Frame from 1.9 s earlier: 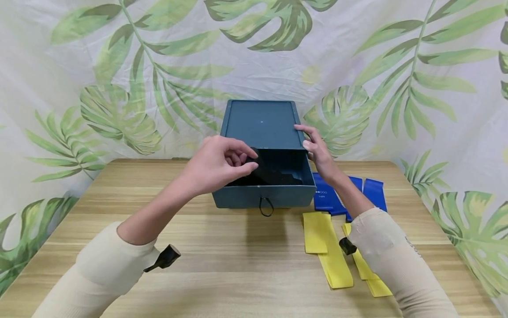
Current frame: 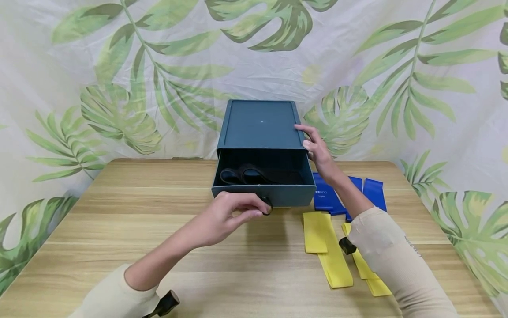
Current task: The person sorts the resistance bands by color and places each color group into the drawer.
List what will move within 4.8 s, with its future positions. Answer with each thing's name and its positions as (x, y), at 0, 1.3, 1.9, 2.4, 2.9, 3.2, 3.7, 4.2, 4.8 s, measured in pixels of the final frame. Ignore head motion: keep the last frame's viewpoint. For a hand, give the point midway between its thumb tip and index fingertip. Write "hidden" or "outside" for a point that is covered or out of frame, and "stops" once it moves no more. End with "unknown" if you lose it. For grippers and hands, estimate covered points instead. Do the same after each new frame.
dark teal drawer with black bands inside: (264, 195) (262, 161) stops
dark teal drawer with loop pull: hidden (262, 182) (261, 186) (262, 190) (261, 187) (261, 187) (261, 187) (261, 187) (261, 198)
left hand: (255, 213) (248, 196) (250, 205) (250, 208) (229, 170) (214, 135) (219, 140) stops
right hand: (289, 135) (289, 135) (290, 135) (290, 134) (290, 135) (291, 134) (290, 170) (255, 204) (254, 218)

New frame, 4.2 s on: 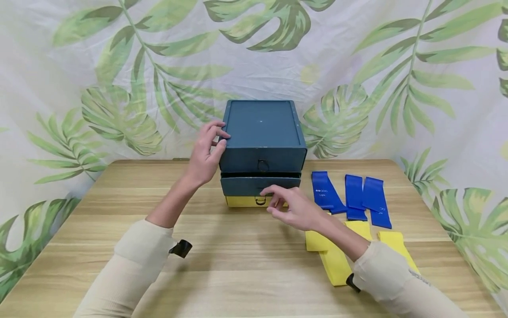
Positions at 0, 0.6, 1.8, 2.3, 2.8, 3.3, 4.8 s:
dark teal drawer with loop pull: (260, 186) (261, 197) (263, 219) stops
yellow resistance band: (328, 249) (328, 249) (328, 249) (328, 249) (328, 249) (329, 244) (331, 221)
right hand: (255, 203) (255, 217) (264, 233) (311, 212) (304, 213) (305, 211) (318, 196)

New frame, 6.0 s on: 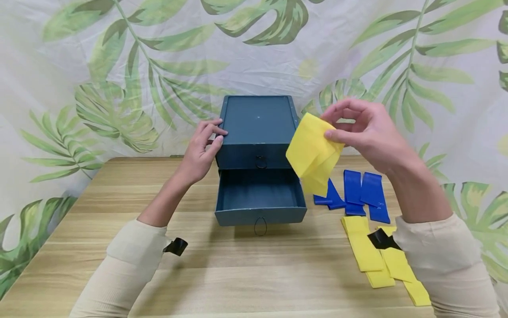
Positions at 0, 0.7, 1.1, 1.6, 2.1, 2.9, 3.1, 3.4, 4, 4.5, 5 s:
yellow resistance band: (314, 154) (258, 154) (240, 162) (231, 159) (231, 166) (265, 197) (266, 198) stops
right hand: (312, 128) (254, 127) (230, 136) (229, 132) (228, 144) (269, 182) (275, 185) (282, 191) (311, 188) (330, 208) (336, 219)

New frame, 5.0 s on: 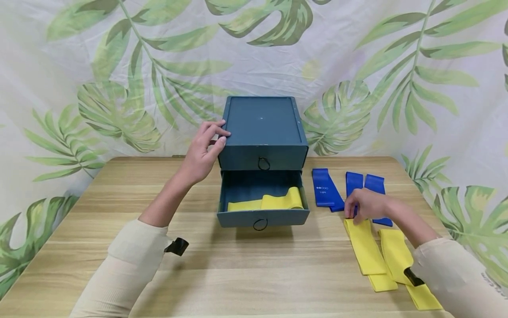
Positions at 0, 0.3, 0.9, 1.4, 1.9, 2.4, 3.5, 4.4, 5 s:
yellow resistance band: (368, 252) (367, 252) (345, 235) (334, 223) (334, 202) (342, 192) (332, 174) (284, 165) (251, 171)
right hand: (338, 222) (338, 221) (332, 209) (329, 202) (330, 183) (332, 164) (319, 142) (277, 137) (243, 143)

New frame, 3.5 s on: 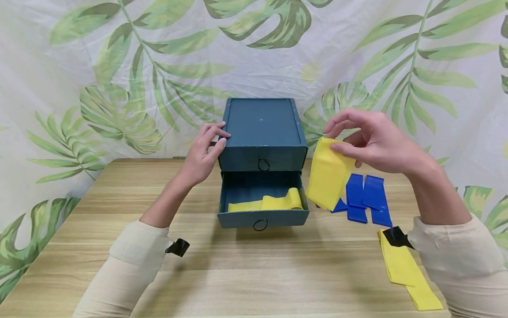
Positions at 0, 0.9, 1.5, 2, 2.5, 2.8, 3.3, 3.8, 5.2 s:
yellow resistance band: (329, 173) (282, 164) (251, 170) (235, 170) (252, 193) (261, 196) (268, 199) stops
right hand: (318, 143) (276, 138) (243, 144) (228, 151) (247, 172) (262, 177) (272, 182) (275, 186) (356, 215)

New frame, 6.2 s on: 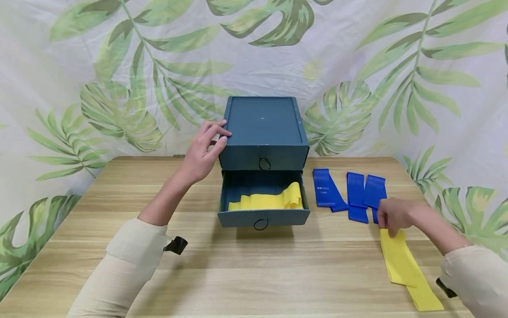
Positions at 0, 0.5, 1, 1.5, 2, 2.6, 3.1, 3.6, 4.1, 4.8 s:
yellow resistance band: (406, 268) (389, 252) (370, 236) (353, 216) (347, 205) (338, 187) (317, 172) (278, 157) (244, 166) (256, 191)

